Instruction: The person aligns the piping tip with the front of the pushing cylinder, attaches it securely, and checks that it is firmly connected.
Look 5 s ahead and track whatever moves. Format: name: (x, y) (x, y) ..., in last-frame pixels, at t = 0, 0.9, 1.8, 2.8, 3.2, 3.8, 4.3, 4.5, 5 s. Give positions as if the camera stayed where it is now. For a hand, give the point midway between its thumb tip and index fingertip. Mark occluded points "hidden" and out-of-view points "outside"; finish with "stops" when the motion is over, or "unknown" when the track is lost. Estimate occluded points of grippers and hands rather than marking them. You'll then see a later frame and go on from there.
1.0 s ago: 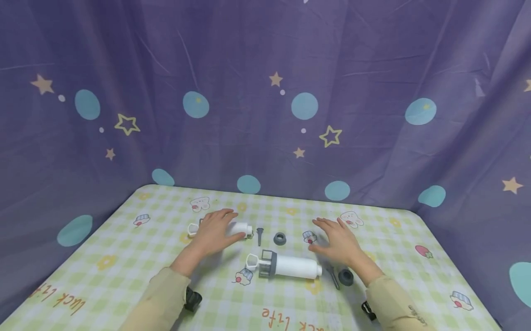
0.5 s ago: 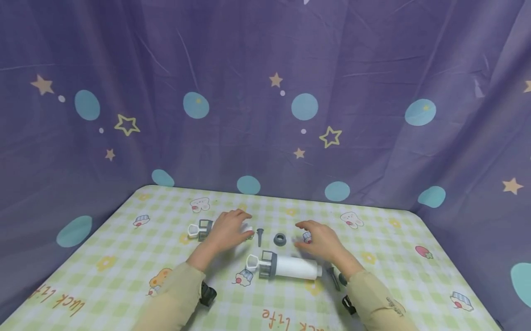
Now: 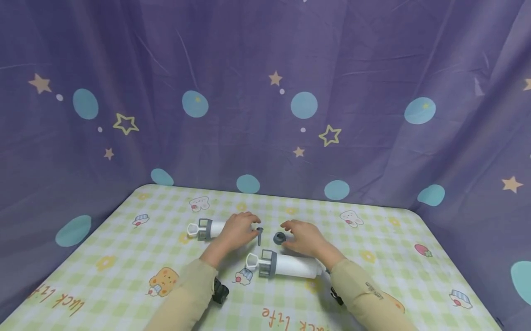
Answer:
long gray piping tip: (260, 236) (260, 236) (259, 235) (262, 233) (264, 224) (267, 212) (268, 212) (270, 213) (273, 214)
gray coupler ring: (280, 238) (278, 236) (278, 237) (278, 228) (277, 223) (277, 218) stops
left hand: (254, 227) (257, 230) (254, 230) (256, 224) (255, 219) (257, 210) (259, 211) (261, 213) (265, 216)
right hand: (276, 235) (268, 237) (269, 238) (271, 230) (268, 224) (271, 218) stops

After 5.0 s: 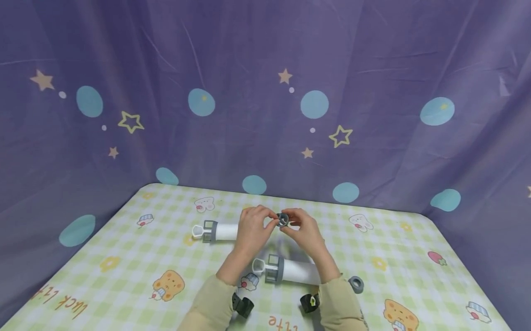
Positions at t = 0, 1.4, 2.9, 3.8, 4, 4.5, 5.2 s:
white piping cylinder with plunger: (225, 232) (225, 232) (226, 232) (232, 222) (236, 218) (241, 211) (244, 207)
left hand: (272, 220) (265, 220) (243, 231) (250, 221) (254, 218) (260, 213) (264, 212)

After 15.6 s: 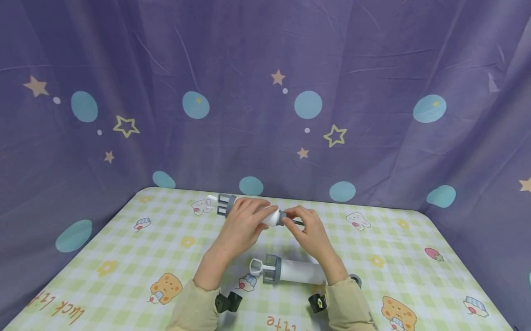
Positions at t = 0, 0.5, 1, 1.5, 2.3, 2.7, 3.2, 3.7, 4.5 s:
white piping cylinder with plunger: (243, 210) (244, 210) (243, 210) (243, 209) (242, 208) (241, 209) (237, 212) (236, 217) (233, 232)
long gray piping tip: (295, 222) (295, 223) (294, 221) (294, 220) (294, 221) (293, 221) (284, 220) (280, 223) (273, 235)
gray coupler ring: (282, 218) (283, 219) (282, 217) (282, 216) (281, 217) (281, 217) (275, 218) (271, 221) (266, 234)
right hand: (277, 217) (277, 217) (275, 219) (275, 218) (274, 219) (273, 218) (268, 218) (264, 220) (259, 233)

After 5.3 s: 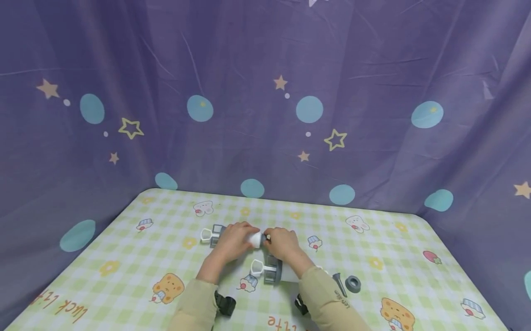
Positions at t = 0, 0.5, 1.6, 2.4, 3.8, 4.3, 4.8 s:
long gray piping tip: (340, 283) (340, 283) (340, 283) (340, 283) (342, 286) (339, 281) (327, 266)
gray coupler ring: (353, 284) (353, 284) (353, 284) (353, 284) (349, 279) (344, 273) (336, 263)
left hand: (251, 238) (252, 236) (304, 253) (332, 275) (331, 274) (327, 268) (318, 257)
right hand: (257, 238) (262, 235) (315, 243) (337, 271) (341, 281) (337, 272) (329, 261)

